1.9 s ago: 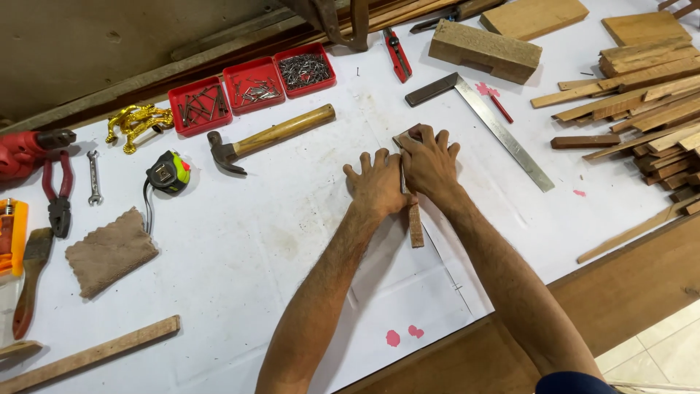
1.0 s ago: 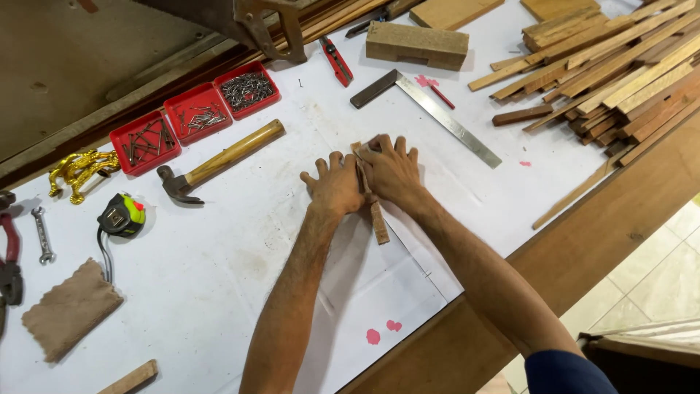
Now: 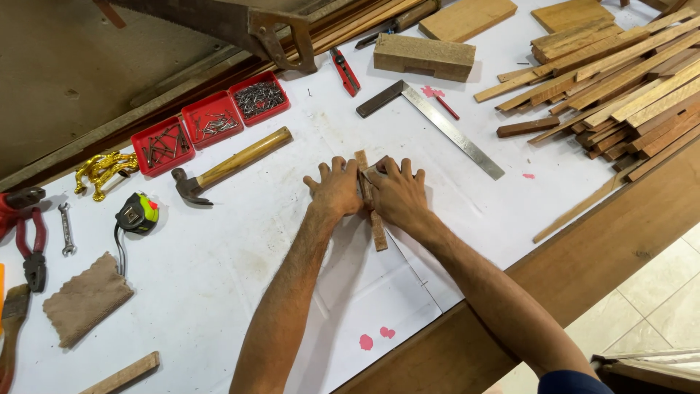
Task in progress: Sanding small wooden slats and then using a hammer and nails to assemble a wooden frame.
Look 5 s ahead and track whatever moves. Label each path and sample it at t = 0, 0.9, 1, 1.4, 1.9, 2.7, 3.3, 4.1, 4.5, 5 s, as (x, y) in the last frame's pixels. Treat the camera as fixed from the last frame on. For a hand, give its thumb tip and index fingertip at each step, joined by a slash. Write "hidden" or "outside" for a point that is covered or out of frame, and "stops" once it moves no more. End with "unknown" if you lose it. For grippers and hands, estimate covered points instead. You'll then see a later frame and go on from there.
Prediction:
short wooden slat: (371, 202) (368, 208) (367, 207) (368, 206) (370, 201) (382, 188) (384, 188) stops
folded sandpaper: (373, 172) (363, 158) (360, 156) (360, 157) (375, 173) (412, 159) (404, 163) (395, 163) (410, 149) (415, 153)
left hand: (360, 209)/(353, 169) (372, 212)/(352, 173) (373, 211)/(352, 176) (373, 213)/(350, 173) (374, 211)/(354, 173) (379, 195)/(376, 186) (384, 194)/(380, 188) (386, 192)/(380, 196) (389, 192)/(382, 193) (386, 191)/(379, 185)
right hand: (372, 189)/(369, 178) (361, 172)/(357, 168) (360, 170)/(355, 165) (358, 172)/(353, 167) (371, 187)/(366, 176) (407, 182)/(404, 162) (404, 184)/(398, 170) (398, 182)/(390, 168) (404, 168)/(399, 154) (409, 170)/(405, 154)

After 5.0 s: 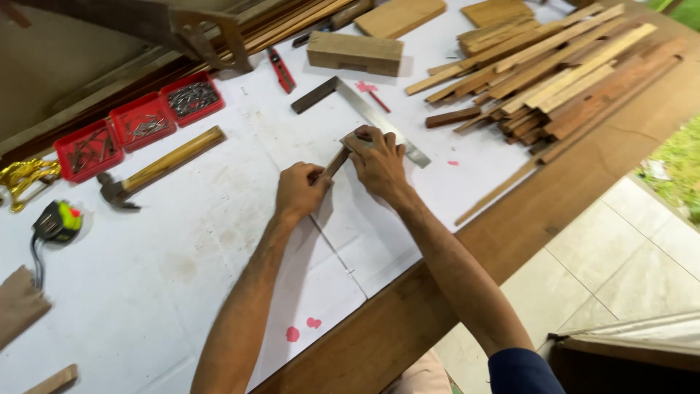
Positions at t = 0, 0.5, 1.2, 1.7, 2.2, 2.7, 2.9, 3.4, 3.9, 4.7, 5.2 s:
short wooden slat: (330, 171) (352, 179) (366, 196) (337, 165) (309, 139) (331, 154) (299, 145) (288, 147) (280, 145) (346, 187) (347, 182)
folded sandpaper: (357, 140) (356, 164) (387, 147) (371, 126) (362, 150) (355, 155) (360, 152) (348, 150) (359, 151) (373, 129) (389, 123)
left hand: (331, 179)/(325, 173) (350, 168)/(358, 176) (367, 187)/(371, 189) (334, 162)/(338, 163) (308, 142)/(310, 143) (333, 158)/(335, 161) (298, 146)/(298, 148) (292, 150)/(292, 153) (277, 144)/(277, 148) (342, 171)/(358, 166) (342, 176)/(355, 176)
right hand: (352, 156)/(348, 141) (362, 191)/(357, 168) (387, 169)/(384, 150) (373, 141)/(370, 121) (361, 173)/(351, 158) (356, 176)/(347, 161) (359, 177)/(350, 164) (350, 187)/(334, 172) (356, 193)/(346, 176) (371, 154)/(366, 136) (387, 141)/(385, 122)

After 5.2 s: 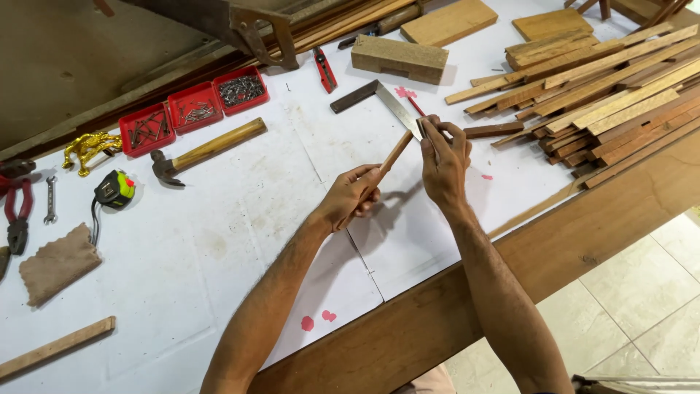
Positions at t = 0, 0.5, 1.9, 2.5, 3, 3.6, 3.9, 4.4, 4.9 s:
short wooden slat: (378, 177) (361, 162) (342, 144) (341, 141) (326, 144) (279, 176) (175, 245) outside outside
folded sandpaper: (427, 128) (382, 149) (383, 154) (386, 154) (381, 159) (380, 190) stops
left hand: (375, 171)/(387, 173) (357, 153)/(369, 163) (349, 146)/(347, 145) (343, 139)/(342, 142) (324, 138)/(325, 143) (288, 162)/(291, 166) (212, 215)/(219, 217) (32, 364)/outside (53, 380)/outside
right hand: (422, 142)/(422, 124) (380, 179)/(373, 159) (383, 176)/(376, 160) (382, 186)/(374, 166) (376, 193)/(372, 173) (346, 204)/(343, 177) (243, 258)/(240, 230) (130, 360)/(124, 348) (104, 386)/(96, 374)

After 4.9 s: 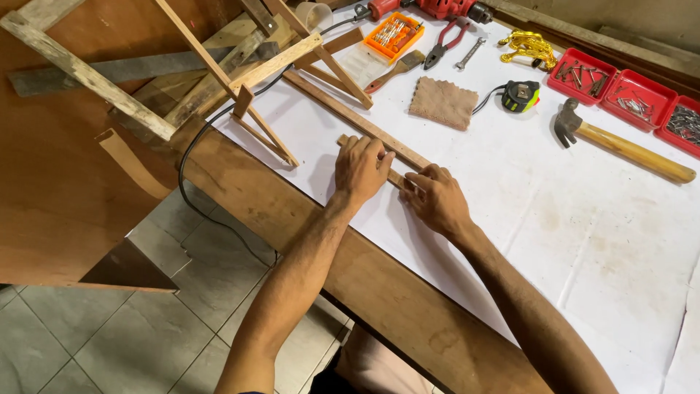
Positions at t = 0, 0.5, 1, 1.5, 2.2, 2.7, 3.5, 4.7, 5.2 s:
short wooden slat: (380, 167) (400, 165) (431, 183) stops
left hand: (392, 156)/(379, 158) (433, 168)/(418, 170) (632, 243)/(611, 237) outside outside outside outside outside outside
right hand: (404, 194)/(406, 181) (469, 198)/(474, 179) (663, 266)/(676, 251) outside outside outside outside outside outside

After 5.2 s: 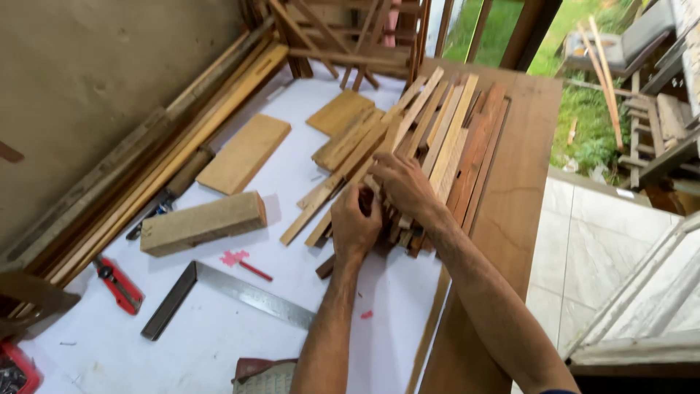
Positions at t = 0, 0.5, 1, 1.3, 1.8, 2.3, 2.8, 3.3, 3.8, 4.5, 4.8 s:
folded sandpaper: (265, 378) (265, 378) (265, 378) (265, 378) (265, 378) (276, 381) (271, 358) (251, 367) (251, 369) (267, 347) (271, 335)
short wooden slat: hidden hidden (362, 205) (310, 284) outside outside (243, 387) outside (242, 384) (242, 378) (247, 373)
left hand: (375, 186)/(368, 182) (381, 188)/(372, 178) (359, 209)/(350, 197) (302, 300)/(292, 288) outside outside outside outside outside stops
right hand: (379, 173)/(370, 162) (377, 181)/(367, 170) (370, 207)/(361, 198) (336, 282)/(324, 267) (270, 384)/(264, 365) (283, 392)/(273, 338) (280, 372)/(271, 345) (262, 374)/(255, 360) (266, 383)/(253, 368) (272, 361)/(265, 343) (281, 346)/(270, 333)

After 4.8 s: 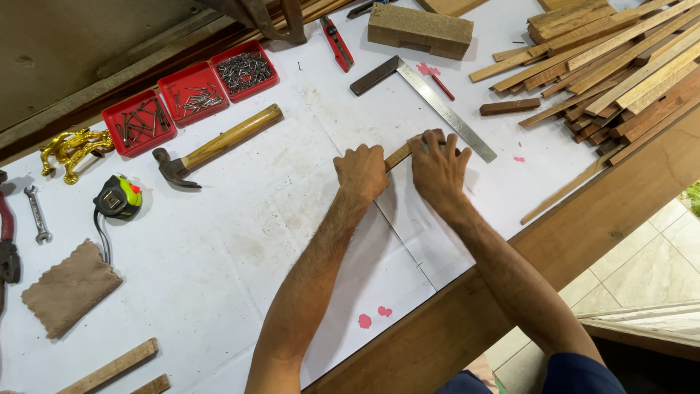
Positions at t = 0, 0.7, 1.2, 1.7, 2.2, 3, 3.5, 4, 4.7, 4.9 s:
folded sandpaper: (428, 141) (428, 138) (430, 141) (428, 141) (427, 138) (430, 133) (425, 138) (416, 144) (422, 144) (404, 157)
right hand: (421, 159)/(417, 145) (421, 151)/(416, 142) (419, 156)/(415, 144) (421, 161)/(417, 147) (418, 155)/(412, 143) (424, 147)/(421, 137) (414, 154)/(410, 137) (411, 161)/(406, 143) (414, 162)/(409, 142) (400, 184)/(391, 166)

